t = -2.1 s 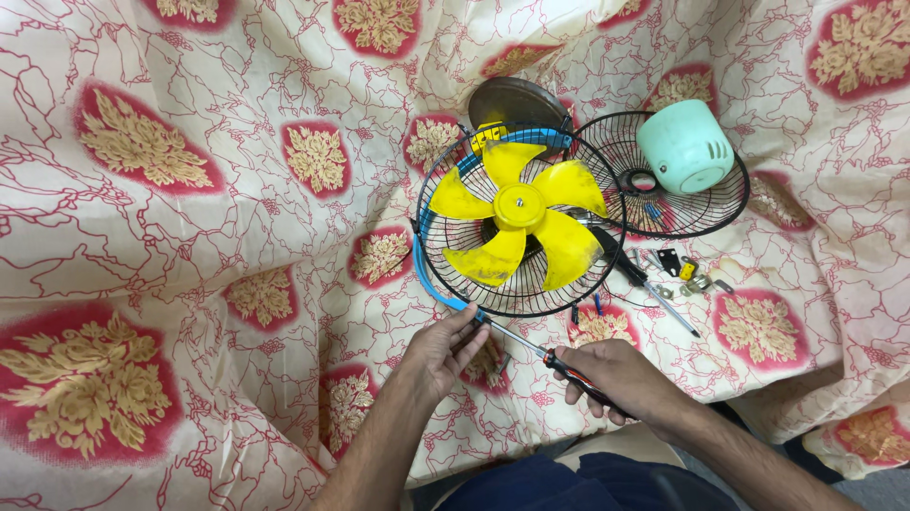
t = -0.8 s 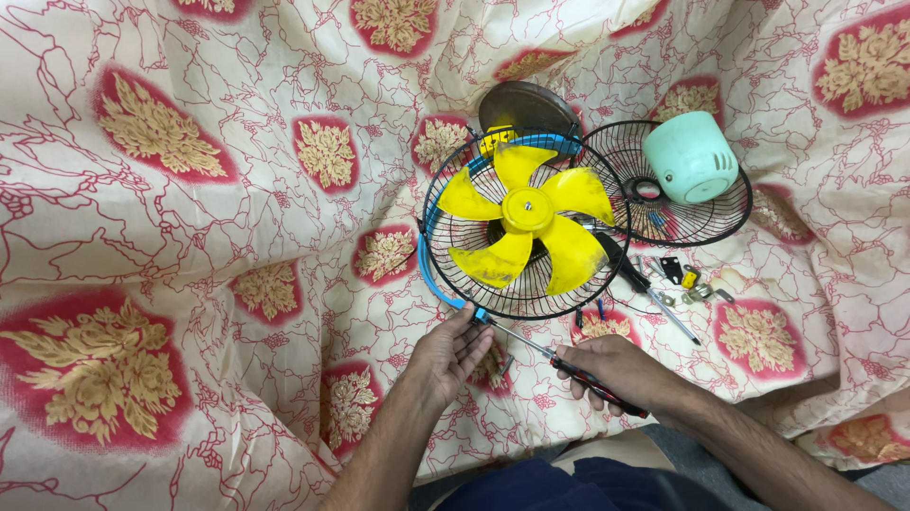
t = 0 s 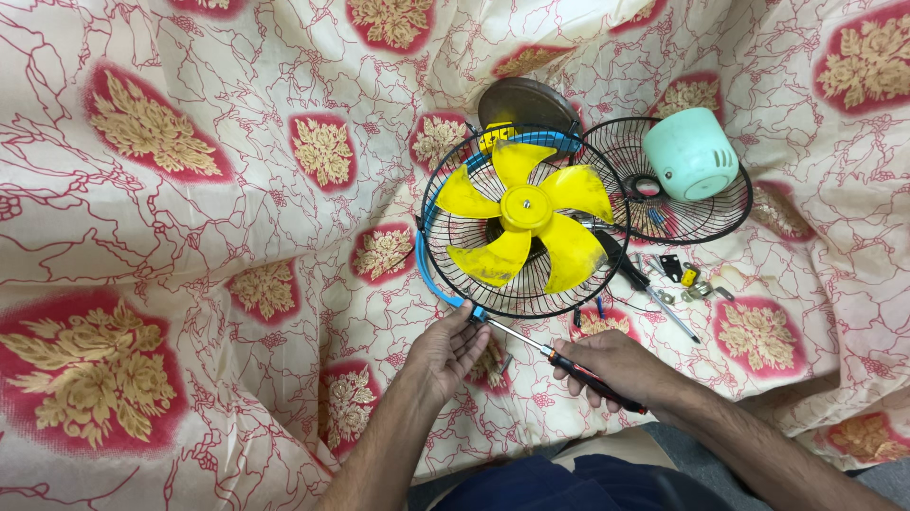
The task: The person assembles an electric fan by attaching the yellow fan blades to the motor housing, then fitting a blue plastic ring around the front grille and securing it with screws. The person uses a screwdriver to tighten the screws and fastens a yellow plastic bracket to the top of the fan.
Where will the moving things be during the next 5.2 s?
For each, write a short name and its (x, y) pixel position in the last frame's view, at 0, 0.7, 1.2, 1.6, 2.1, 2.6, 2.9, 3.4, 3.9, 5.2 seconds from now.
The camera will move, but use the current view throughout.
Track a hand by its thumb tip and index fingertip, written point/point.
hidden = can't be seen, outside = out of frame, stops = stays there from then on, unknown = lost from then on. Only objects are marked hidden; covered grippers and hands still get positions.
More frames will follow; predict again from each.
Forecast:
right hand: (557, 348)/(568, 377) (553, 362)/(571, 369) (555, 353)/(573, 372) (555, 357)/(571, 368) (556, 353)/(572, 372) (556, 358)/(572, 379) (550, 365)/(567, 363) (547, 354)/(561, 370) (545, 349)/(567, 368) (539, 344)/(558, 377)

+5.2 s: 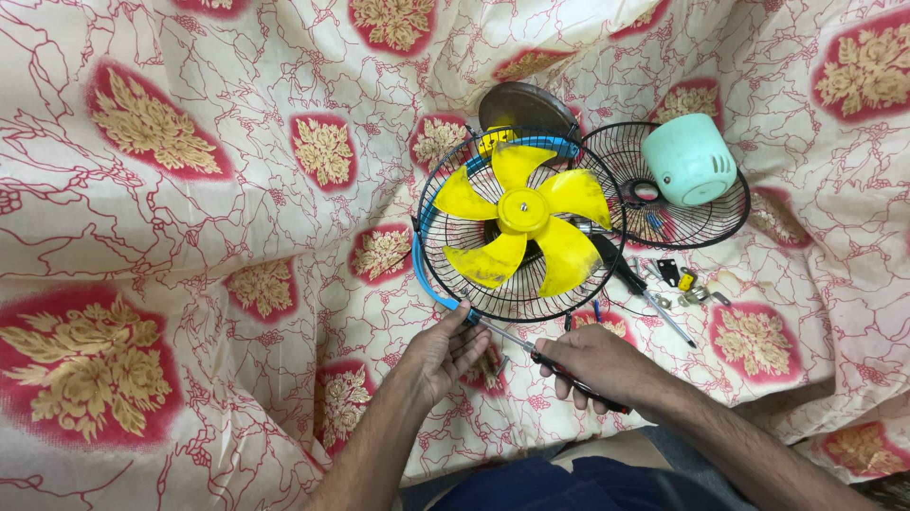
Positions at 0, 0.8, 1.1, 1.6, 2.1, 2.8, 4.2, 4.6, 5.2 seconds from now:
fan assembly with yellow blades, wire grille and blue bracket: (522, 212) (523, 212) (520, 209) (511, 207) (507, 205) (493, 200) (481, 221) (477, 209) (479, 210)
screwdriver with red and black handle: (547, 362) (549, 357) (588, 358) (612, 306) (584, 306) stops
left hand: (466, 303)/(475, 318) (468, 303)/(478, 317) (450, 291)/(457, 303) (421, 267)/(428, 283) (427, 275)/(437, 291) (403, 259)/(412, 271) (529, 185)/(510, 158) (575, 182)/(567, 165) (574, 181)/(577, 188)
right hand: (537, 346)/(556, 379) (540, 351)/(554, 378) (581, 376)/(598, 387) (611, 327)/(619, 314) (617, 213)/(595, 199) (575, 142)/(553, 136) (576, 175)/(562, 168) (584, 179)/(579, 170) (651, 213)/(645, 213)

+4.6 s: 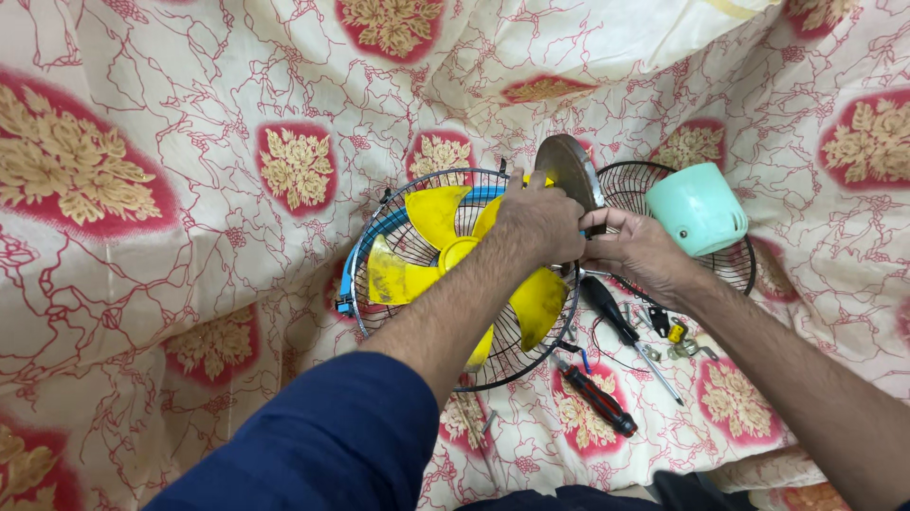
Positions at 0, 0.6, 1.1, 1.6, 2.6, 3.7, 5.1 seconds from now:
left hand: (578, 248)/(569, 222) (575, 243)/(576, 247) (574, 254)/(586, 246) (575, 256)/(587, 245) (582, 269)/(586, 243) (587, 274)/(588, 246) (578, 271)/(585, 241)
right hand: (587, 244)/(580, 229) (649, 279)/(641, 275) (667, 339)/(663, 332) (668, 364)/(674, 360) (646, 342)/(646, 319) (626, 319)/(640, 299) (640, 317)/(646, 323)

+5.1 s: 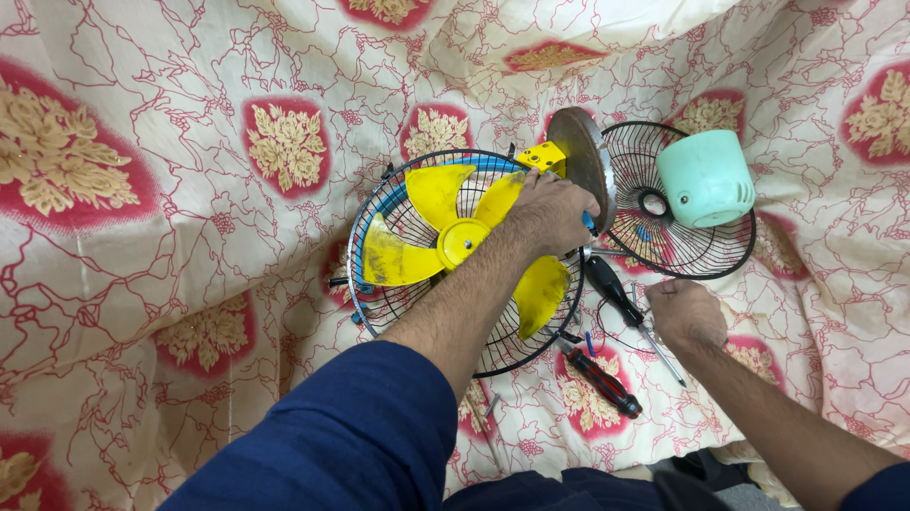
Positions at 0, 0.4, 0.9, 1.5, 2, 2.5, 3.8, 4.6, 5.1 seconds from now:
small yellow plastic piece: (689, 312) (689, 312) (689, 312) (689, 312) (689, 312) (689, 312) (602, 242) (590, 229) (590, 227)
small metal screw: hidden hidden hidden hidden hidden (729, 319) (618, 244) (601, 239) (600, 241)
right hand: (650, 291)/(656, 297) (669, 295)/(671, 295) (660, 293)/(664, 296) (658, 297)/(667, 293) (653, 292)/(664, 301) (735, 307)/(718, 302) (602, 253)/(612, 239) (616, 257)/(605, 244) (611, 249)/(602, 236)

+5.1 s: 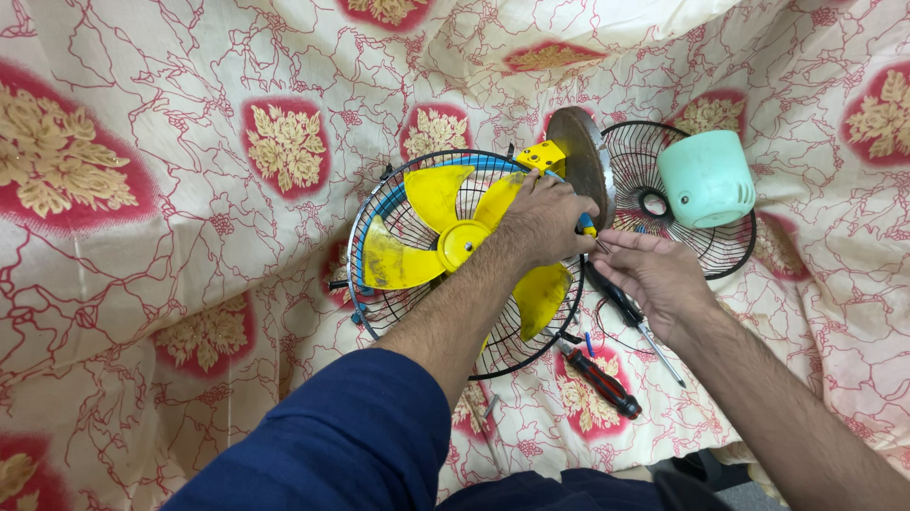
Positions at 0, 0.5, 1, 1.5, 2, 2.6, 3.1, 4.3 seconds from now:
screwdriver with red and black handle: (577, 359) (577, 359) (577, 359) (577, 359) (577, 359) (577, 359) (584, 362) (637, 320)
left hand: (589, 251)/(591, 217) (589, 251)/(591, 218) (591, 250)/(592, 218) (588, 250)/(594, 219) (589, 244)/(593, 218) (590, 242)/(593, 217) (594, 239)/(599, 218) (598, 237)/(606, 228)
right hand: (611, 253)/(602, 240) (605, 251)/(599, 243) (601, 251)/(601, 251) (600, 242)/(601, 246) (597, 242)/(604, 250) (608, 240)/(600, 249) (583, 376)/(599, 354) (630, 323)/(623, 349)

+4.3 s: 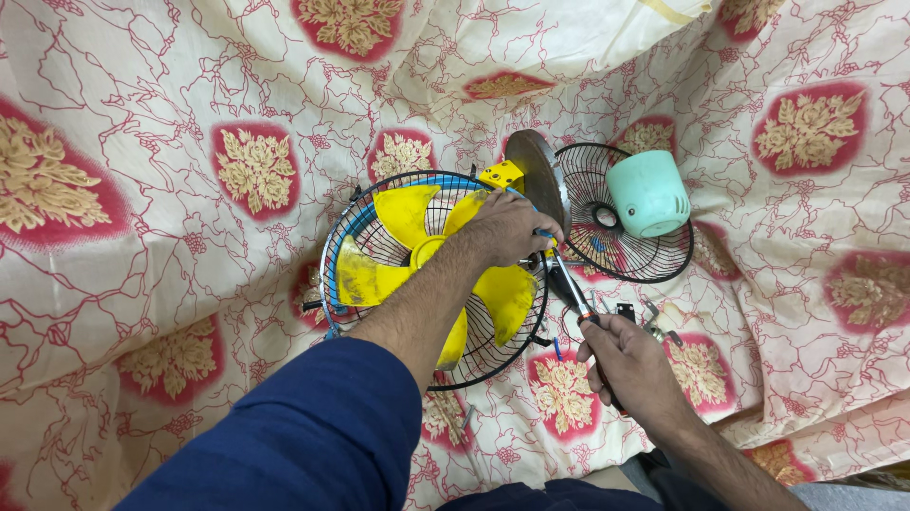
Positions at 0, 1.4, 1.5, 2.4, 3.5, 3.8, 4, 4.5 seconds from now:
right hand: (587, 326)/(584, 351) (592, 303)/(577, 325) (595, 301)/(581, 324) (600, 300)/(581, 324) (583, 301)/(584, 324) (594, 291)/(574, 320) (582, 296)/(575, 323) (586, 292)/(570, 320)

